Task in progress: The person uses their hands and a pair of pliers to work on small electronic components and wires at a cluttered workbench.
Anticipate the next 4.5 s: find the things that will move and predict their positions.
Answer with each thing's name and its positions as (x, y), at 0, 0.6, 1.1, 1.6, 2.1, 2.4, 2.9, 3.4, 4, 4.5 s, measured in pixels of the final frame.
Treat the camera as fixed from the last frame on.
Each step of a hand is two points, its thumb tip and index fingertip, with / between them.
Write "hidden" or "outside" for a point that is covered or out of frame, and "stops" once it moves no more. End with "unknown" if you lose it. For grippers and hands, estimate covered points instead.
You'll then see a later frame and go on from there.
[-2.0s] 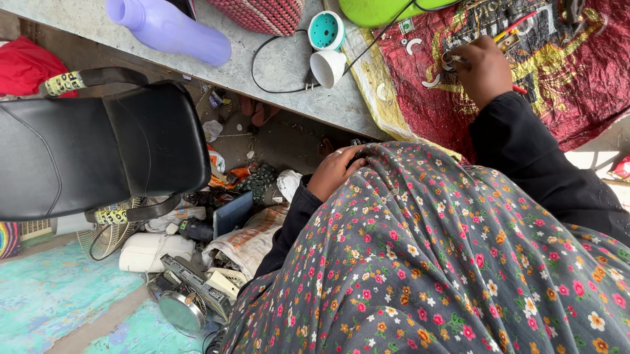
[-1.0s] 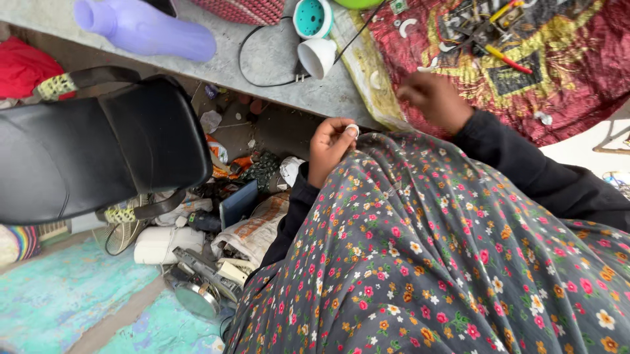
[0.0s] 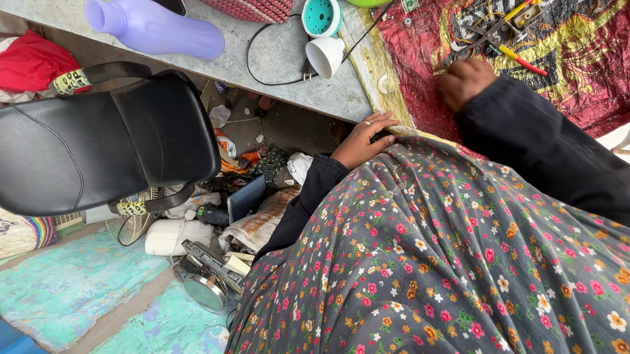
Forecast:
gray metal disc with shaft: hidden hidden hidden (552, 40) (534, 33) (535, 37) (415, 97) (417, 104) (382, 90) (329, 93)
left hand: (392, 141)/(397, 121) (385, 142)/(382, 138) (385, 142)/(382, 139) (384, 143)/(382, 139) (383, 142)/(383, 136) (385, 136)/(389, 121) (407, 112)/(408, 103) (399, 110)/(407, 91) (374, 90)/(373, 86) (328, 96)/(331, 87)
right hand: (446, 89)/(443, 84) (426, 88)/(417, 79) (542, 40)/(526, 41) (551, 43)/(553, 38) (540, 41)/(540, 34) (544, 44)/(544, 43) (430, 103)/(424, 81) (437, 90)/(426, 94) (478, 28)/(481, 23) (522, 68)/(529, 62)

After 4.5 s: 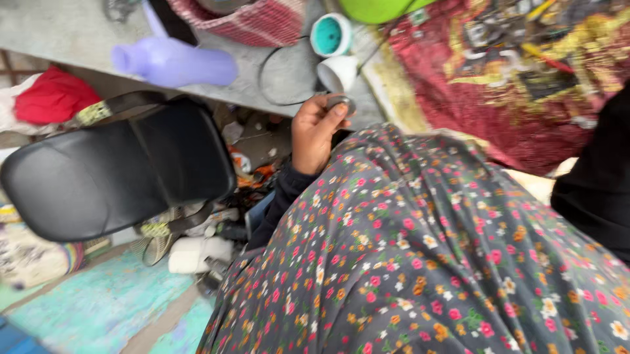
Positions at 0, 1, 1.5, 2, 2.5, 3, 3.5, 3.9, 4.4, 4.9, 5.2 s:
gray metal disc with shaft: (340, 105) outside outside outside outside (134, 93) (268, 225) hidden hidden hidden hidden
pliers with red and yellow handles: (514, 34) (514, 34) (514, 34) (514, 34) (514, 34) (514, 34) (514, 34) (514, 34) (514, 34) (462, 52) (425, 78)
left hand: (339, 108)/(341, 100) outside outside outside outside (135, 97)/(138, 91) (249, 216)/(251, 210) unknown
right hand: (531, 65)/(538, 59) (391, 73)/(405, 47) (389, 51)/(398, 21) (381, 19)/outside (401, 48)/(414, 13) (389, 83)/(389, 47) (349, 152)/(333, 138) (360, 150)/(349, 141) (374, 152)/(366, 142) (442, 113)/(450, 103) (484, 80)/(480, 67)

